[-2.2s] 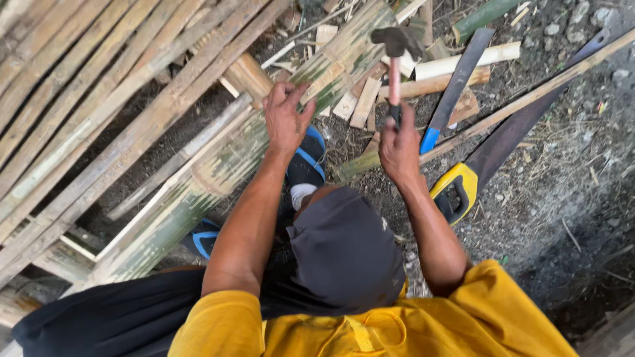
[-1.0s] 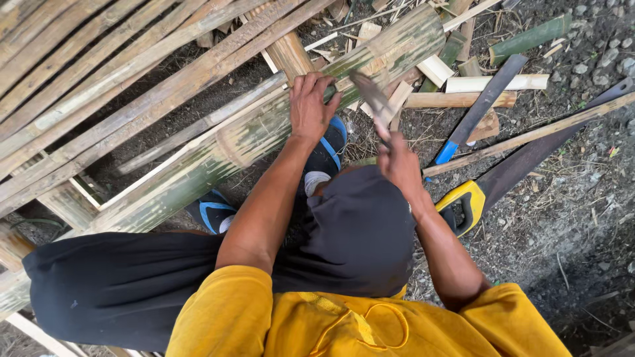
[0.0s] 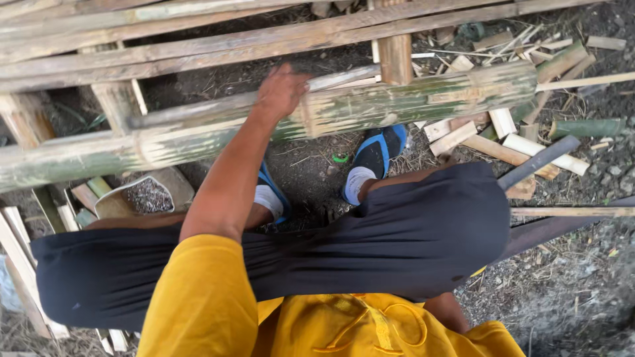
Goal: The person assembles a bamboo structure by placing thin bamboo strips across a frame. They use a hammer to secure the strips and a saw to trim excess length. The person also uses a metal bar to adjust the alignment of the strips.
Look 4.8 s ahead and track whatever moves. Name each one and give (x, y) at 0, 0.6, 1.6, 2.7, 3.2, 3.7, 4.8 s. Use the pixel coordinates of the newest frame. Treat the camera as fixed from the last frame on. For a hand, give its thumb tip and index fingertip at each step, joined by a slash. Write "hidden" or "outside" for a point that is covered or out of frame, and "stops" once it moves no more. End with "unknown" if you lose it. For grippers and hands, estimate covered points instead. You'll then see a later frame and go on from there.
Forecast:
claw hammer with pink and black handle: hidden hidden hidden (438, 166) (427, 116) (411, 102) (405, 94)
short grey bamboo strip: (258, 98) (241, 91) (240, 102) (265, 91) (265, 91) (268, 83) (267, 94)
left hand: (306, 87)/(312, 75) (298, 87)/(296, 67) (160, 185)/(162, 187) (312, 78)/(326, 76) (376, 73)/(380, 66) (378, 69)/(385, 59) (361, 73)/(353, 69)
right hand: (383, 188)/(389, 182) (384, 89)/(387, 63) (352, 94)/(348, 83) (427, 171)/(434, 165) (431, 139)/(435, 126) (414, 123)/(420, 112) (409, 113)/(416, 104)

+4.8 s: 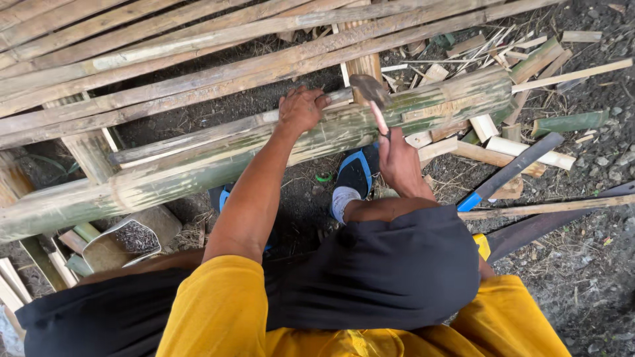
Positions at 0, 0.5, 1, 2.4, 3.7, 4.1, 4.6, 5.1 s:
claw hammer with pink and black handle: (378, 117) (381, 127) (379, 101) (109, 156) (138, 157) (140, 153) (145, 137) (138, 148)
left hand: (331, 98)/(325, 92) (328, 94)/(324, 90) (292, 110)/(291, 90) (126, 236)/(133, 236) (106, 159)/(93, 155) (109, 164)/(99, 162) (154, 162)/(130, 141) (173, 204)/(136, 152)
right hand: (383, 137)/(391, 126) (383, 142)/(390, 132) (384, 126)/(391, 124) (125, 168)/(137, 163) (156, 166)/(159, 156) (160, 163)/(169, 158) (158, 154)/(172, 155) (155, 160)/(168, 156)

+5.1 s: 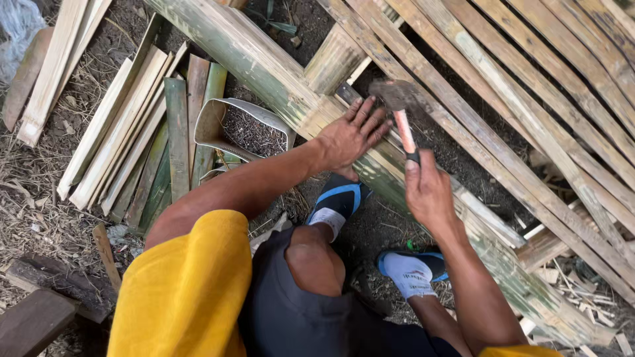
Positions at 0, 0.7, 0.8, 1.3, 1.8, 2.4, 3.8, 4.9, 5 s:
claw hammer with pink and black handle: (405, 131) (391, 121) (382, 132) (386, 126) (445, 188) (427, 195) (449, 189) (428, 179) (436, 181)
left hand: (355, 183)/(389, 122) (357, 178)/(383, 123) (358, 179)/(384, 121) (359, 180)/(387, 124) (302, 135)/(304, 124) (275, 133)/(264, 140) (414, 148)/(415, 138) (292, 139)/(283, 133) (292, 137)/(284, 135)
right hand: (411, 161)/(412, 163) (395, 150)/(401, 146) (391, 156)/(393, 152) (393, 152)/(402, 144) (445, 212)/(451, 213) (426, 219)/(430, 221) (444, 219)/(442, 218) (427, 207)/(426, 209) (435, 207)/(432, 207)

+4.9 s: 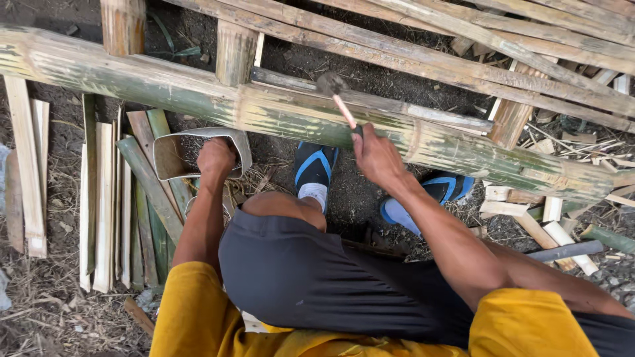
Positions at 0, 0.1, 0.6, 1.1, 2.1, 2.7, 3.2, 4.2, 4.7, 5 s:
claw hammer with pink and black handle: (344, 112) (349, 109) (400, 110) (467, 143) (477, 149) (476, 143) (463, 140) (451, 146) (376, 173) (376, 173)
left hand: (231, 150)/(223, 150) (230, 147)/(224, 150) (221, 155)/(216, 156) (216, 161)/(207, 160) (439, 108)/(439, 104) (431, 111)/(430, 108) (422, 112)/(409, 109) (417, 107)/(406, 113) outside unknown
right hand: (357, 136)/(361, 139) (360, 131)/(362, 134) (412, 137)/(417, 134) (477, 170)/(482, 174) (489, 174)/(492, 173) (488, 165)/(489, 167) (473, 166)/(475, 170) (459, 171)/(467, 174) (400, 185)/(406, 176) (404, 180)/(406, 168)

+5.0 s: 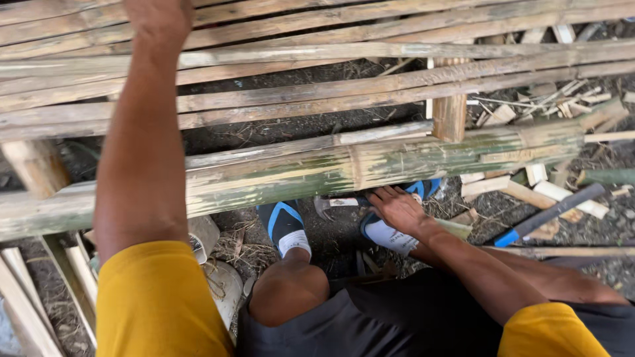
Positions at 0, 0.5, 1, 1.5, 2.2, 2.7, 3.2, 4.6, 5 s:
long thin bamboo strip: hidden outside (309, 137) (355, 137) (412, 131) (438, 125) (412, 131) (434, 126) (430, 124)
right hand: (372, 209)/(372, 195) (371, 172)/(367, 169) (418, 124)/(400, 128) (497, 120)/(492, 116) (481, 134)/(487, 115) (451, 125)/(444, 123) (490, 124)/(502, 120) (493, 144)/(505, 140) (451, 277)/(466, 284)

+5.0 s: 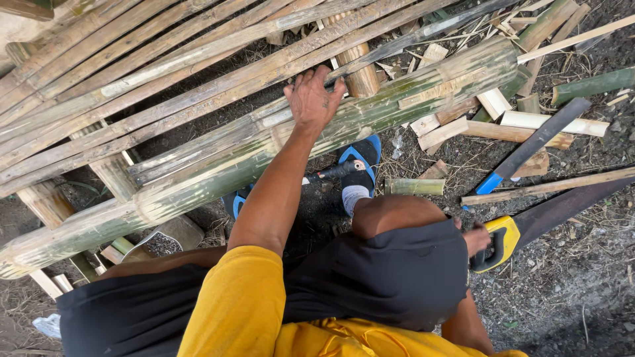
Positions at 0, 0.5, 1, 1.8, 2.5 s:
hand saw with yellow handle: (551, 213) (564, 224) outside (582, 128) (567, 105)
long thin bamboo strip: (352, 66) (362, 71) (412, 85) (412, 82) (407, 86)
narrow tan bamboo slat: (556, 185) (556, 185) (611, 90) hidden hidden
left hand: (340, 85)/(326, 76) (347, 87)/(332, 81) (422, 86)/(403, 89) (413, 77)/(385, 88) (409, 83)/(393, 85)
right hand: (460, 223)/(478, 227) (456, 238)/(487, 240) (468, 231)/(484, 236) (412, 217)/(419, 214) (406, 203)/(411, 197)

